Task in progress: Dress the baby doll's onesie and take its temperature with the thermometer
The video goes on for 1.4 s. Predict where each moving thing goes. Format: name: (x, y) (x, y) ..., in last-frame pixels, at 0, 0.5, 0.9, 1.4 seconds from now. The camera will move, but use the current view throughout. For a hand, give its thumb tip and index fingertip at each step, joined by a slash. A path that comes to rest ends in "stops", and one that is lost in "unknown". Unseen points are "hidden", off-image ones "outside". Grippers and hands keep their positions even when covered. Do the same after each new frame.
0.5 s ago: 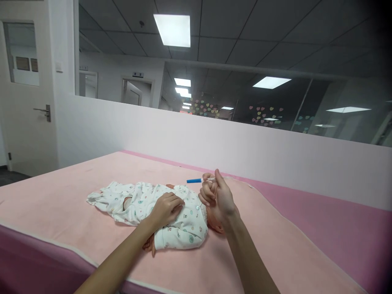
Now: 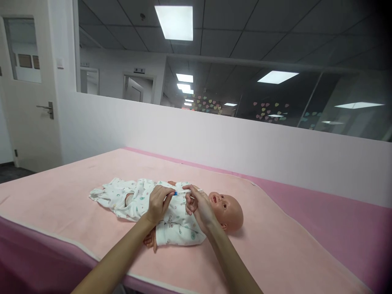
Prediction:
clear thermometer with blue cap: (181, 193) (177, 194) (180, 196) (206, 195)
left hand: (171, 193)/(175, 192) (166, 191)/(171, 190) (169, 197)/(174, 192) (170, 192)/(171, 183)
right hand: (190, 186)/(184, 187) (193, 192)/(191, 196) (193, 187)/(193, 197) (227, 165)/(225, 177)

